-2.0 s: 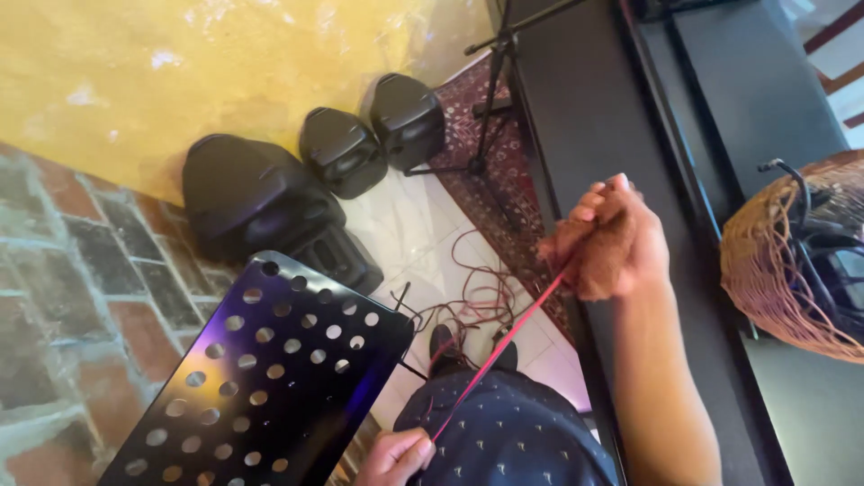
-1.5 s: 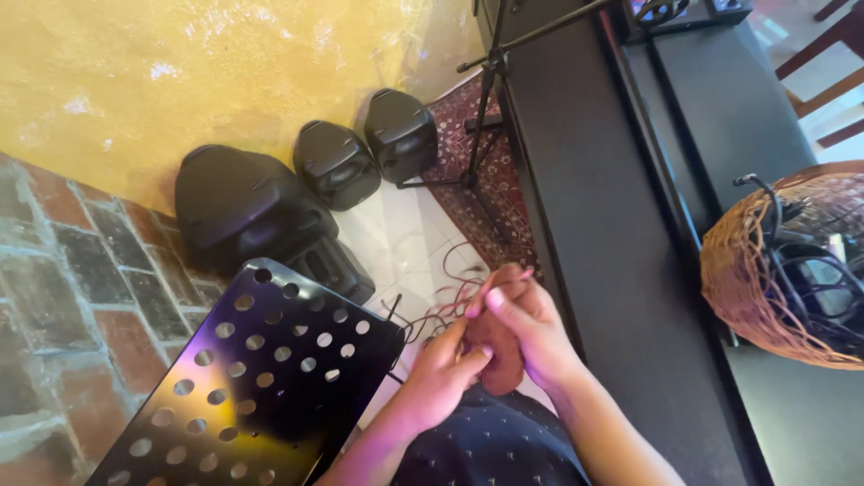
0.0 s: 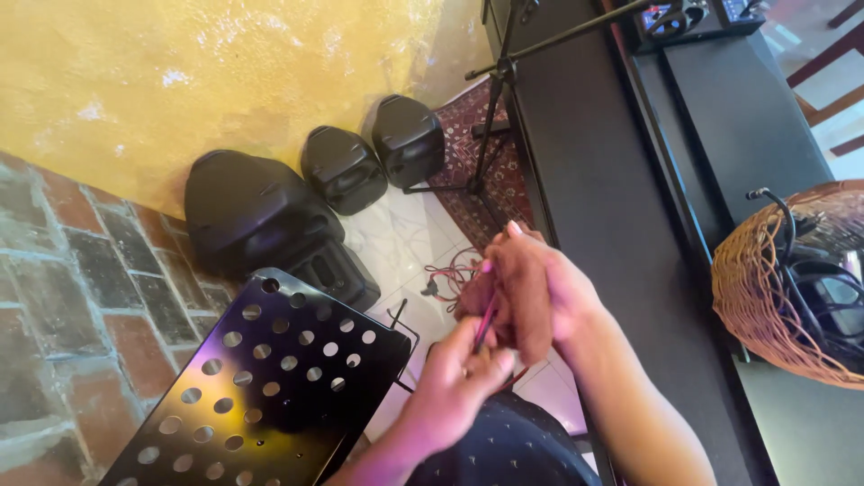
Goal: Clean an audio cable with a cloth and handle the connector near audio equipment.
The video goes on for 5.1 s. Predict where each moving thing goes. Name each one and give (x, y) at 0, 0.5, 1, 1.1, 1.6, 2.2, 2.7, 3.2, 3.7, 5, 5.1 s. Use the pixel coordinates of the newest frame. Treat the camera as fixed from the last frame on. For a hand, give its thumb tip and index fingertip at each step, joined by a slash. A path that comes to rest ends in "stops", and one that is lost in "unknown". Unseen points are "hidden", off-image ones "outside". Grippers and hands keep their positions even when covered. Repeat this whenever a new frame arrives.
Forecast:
brown cloth: (518, 300) (565, 229) (559, 261) (560, 271) (643, 274) (632, 307) (634, 309) (626, 323) (620, 312) (638, 375) (631, 368)
red and black audio cable: (486, 321) (511, 357) (562, 352) (568, 362) (561, 240) (556, 269) (549, 273) (528, 262) (555, 262) (496, 356) (500, 371)
right hand: (514, 223)/(500, 240) (561, 177)/(541, 211) (552, 205)/(544, 201) (551, 214)/(539, 204) (612, 270)/(607, 235) (607, 273)/(602, 250) (636, 251)/(634, 233) (602, 276)/(600, 260) (631, 250)/(618, 236) (598, 362)/(592, 356) (587, 350)/(589, 349)

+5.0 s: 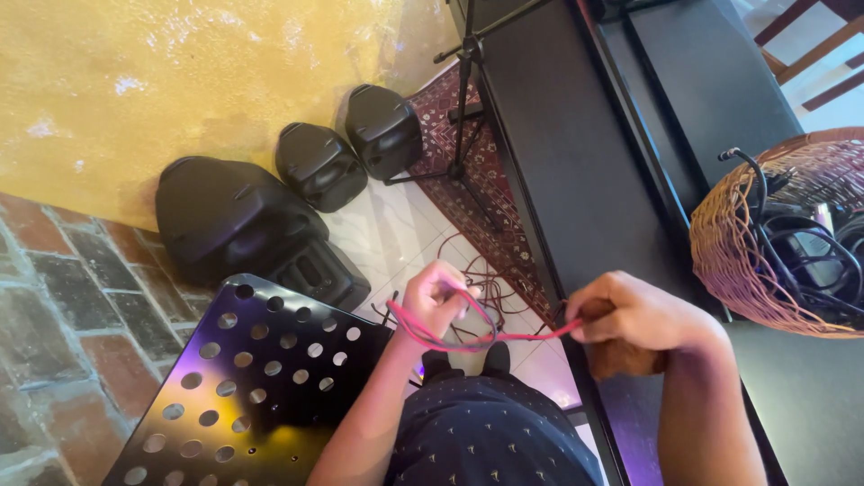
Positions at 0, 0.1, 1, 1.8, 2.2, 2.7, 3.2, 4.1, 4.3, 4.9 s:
brown cloth: (618, 348) (611, 342) (549, 322) (544, 362) (522, 379) (532, 374) (544, 355) (545, 345) (549, 353) (614, 385)
red and black audio cable: (479, 342) (484, 356) (494, 278) (467, 332) (473, 356) (477, 349) (497, 308) (488, 287) (499, 297) (472, 298)
left hand: (470, 292)/(452, 290) (477, 303)/(467, 290) (491, 333)/(473, 329) (477, 318)/(476, 311) (473, 311)/(465, 311) (453, 325)/(458, 316) (473, 377)/(461, 376) (456, 316)/(465, 319) (474, 331)/(488, 331) (417, 262)/(423, 252)
right hand: (578, 338)/(573, 333) (567, 328)/(569, 326) (533, 267)/(543, 279) (514, 323)/(498, 327) (485, 363)/(468, 325) (499, 330)/(497, 336) (537, 291)/(537, 306) (527, 295)/(525, 302) (534, 299)/(525, 307) (569, 356)/(562, 356)

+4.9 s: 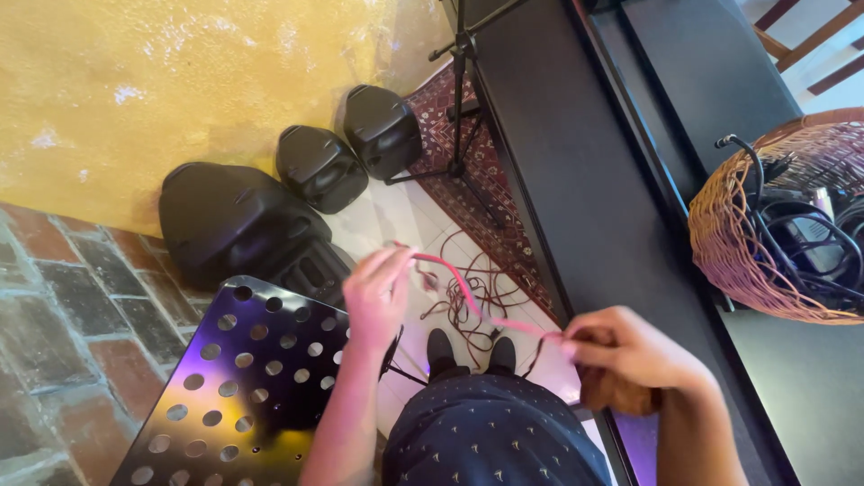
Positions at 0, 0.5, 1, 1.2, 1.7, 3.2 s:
brown cloth: (614, 382) (554, 379) (507, 323) (531, 332) (522, 330) (500, 279)
red and black audio cable: (470, 297) (514, 316) (454, 282) (468, 296) (485, 278) (486, 327)
left hand: (414, 262)/(420, 252) (499, 323)/(506, 268) (525, 360)/(488, 287) (452, 336)/(492, 317) (466, 310)/(490, 319) (495, 342)/(475, 341)
right hand: (569, 353)/(562, 353) (528, 339)/(520, 335) (532, 314)/(516, 274) (552, 299)/(518, 263) (539, 303)/(508, 295) (525, 243)/(517, 242)

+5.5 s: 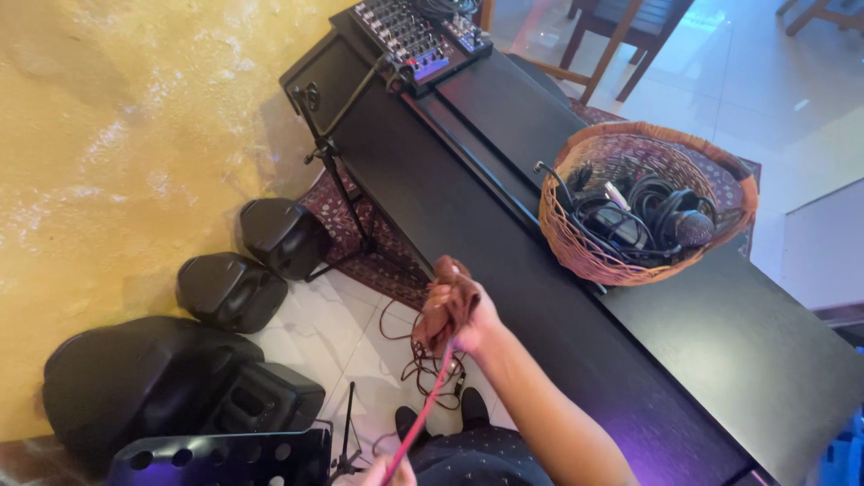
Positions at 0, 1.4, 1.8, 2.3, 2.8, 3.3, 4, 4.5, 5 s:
brown cloth: (445, 305) (445, 298) (428, 322) (433, 326) (432, 329) (445, 312) (453, 317) (435, 348) (445, 377)
red and black audio cable: (427, 405) (459, 401) (425, 375) (430, 376) (424, 390) (431, 377) (440, 385) (432, 414) (365, 347)
right hand: (446, 275)/(445, 284) (445, 261)/(441, 267) (433, 276)/(420, 291) (432, 284)/(420, 284) (435, 287)/(420, 299) (450, 276)/(434, 286) (456, 280)/(446, 290) (433, 310)/(417, 325) (434, 349)/(422, 354)

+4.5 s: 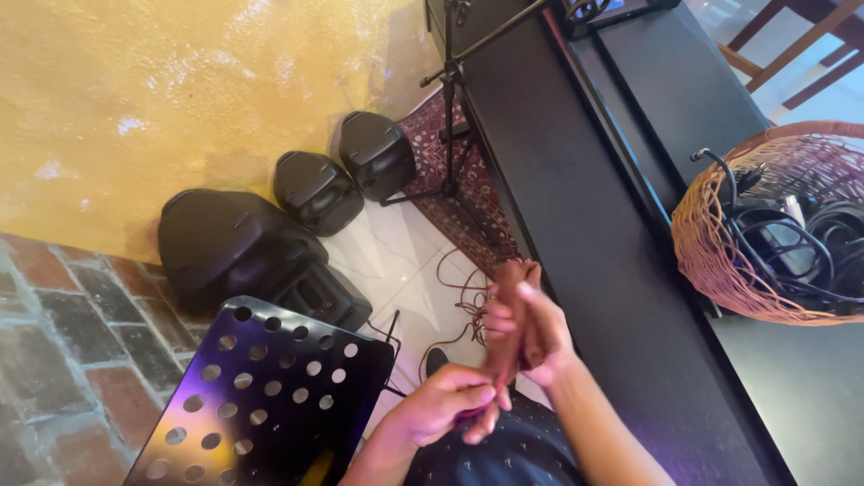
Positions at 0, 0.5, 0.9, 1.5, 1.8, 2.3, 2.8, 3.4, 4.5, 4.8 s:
brown cloth: (512, 324) (503, 353) (485, 360) (512, 316) (517, 336) (495, 330) (510, 339) (550, 322) (479, 349) (494, 325)
red and black audio cable: (489, 385) (446, 297) (451, 301) (469, 331) (467, 328) (463, 325) (461, 306) (474, 304) (477, 326) (475, 327)
left hand: (488, 384)/(494, 408) (439, 333)/(449, 339) (439, 332)/(447, 336) (451, 374)/(457, 387) (440, 330)/(454, 347) (471, 370)/(460, 374) (456, 321)/(442, 327) (443, 326)/(439, 317) (459, 331)/(455, 328) (461, 344)/(453, 349)
right hand: (523, 287)/(501, 295) (503, 323)/(485, 323) (495, 299)/(465, 331) (511, 272)/(500, 271) (503, 288)/(490, 296) (491, 284)/(481, 296) (508, 287)/(485, 311) (552, 266)/(526, 289) (504, 320)/(468, 318) (552, 303)/(492, 298)

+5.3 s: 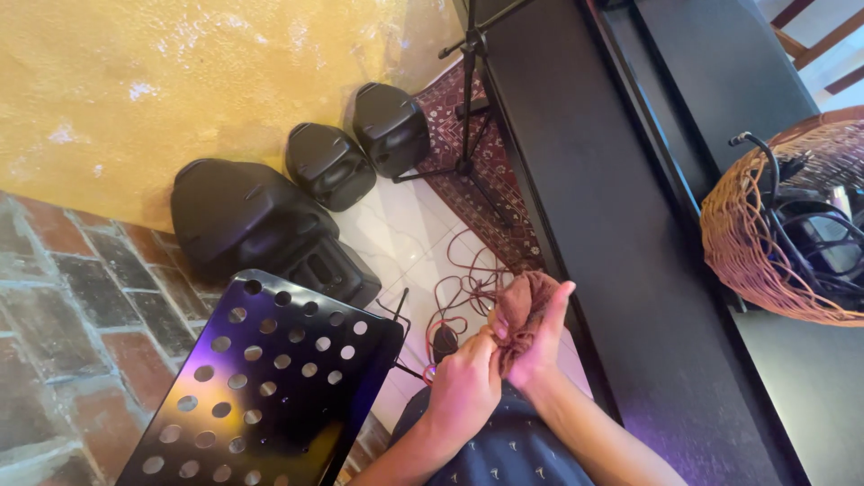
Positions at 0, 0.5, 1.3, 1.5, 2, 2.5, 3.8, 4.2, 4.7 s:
brown cloth: (522, 316) (495, 315) (524, 294) (515, 311) (500, 303) (534, 289) (553, 276) (508, 290) (462, 286)
red and black audio cable: (494, 337) (488, 292) (483, 352) (473, 372) (480, 354) (502, 340) (499, 357) (477, 369) (433, 326)
left hand: (496, 350)/(493, 338) (476, 311)/(474, 321) (459, 380)/(448, 375) (456, 389)/(445, 377) (481, 350)/(483, 357) (481, 365)/(466, 392) (473, 416)/(441, 428) (458, 421)/(441, 421) (456, 344)/(459, 356)
right hand: (572, 287)/(518, 311) (537, 288)/(479, 297) (559, 263)/(519, 273) (546, 266)/(516, 286) (535, 266)/(493, 282) (577, 258)/(535, 265) (593, 245)/(559, 236) (541, 245)/(508, 242) (475, 290)/(455, 289)

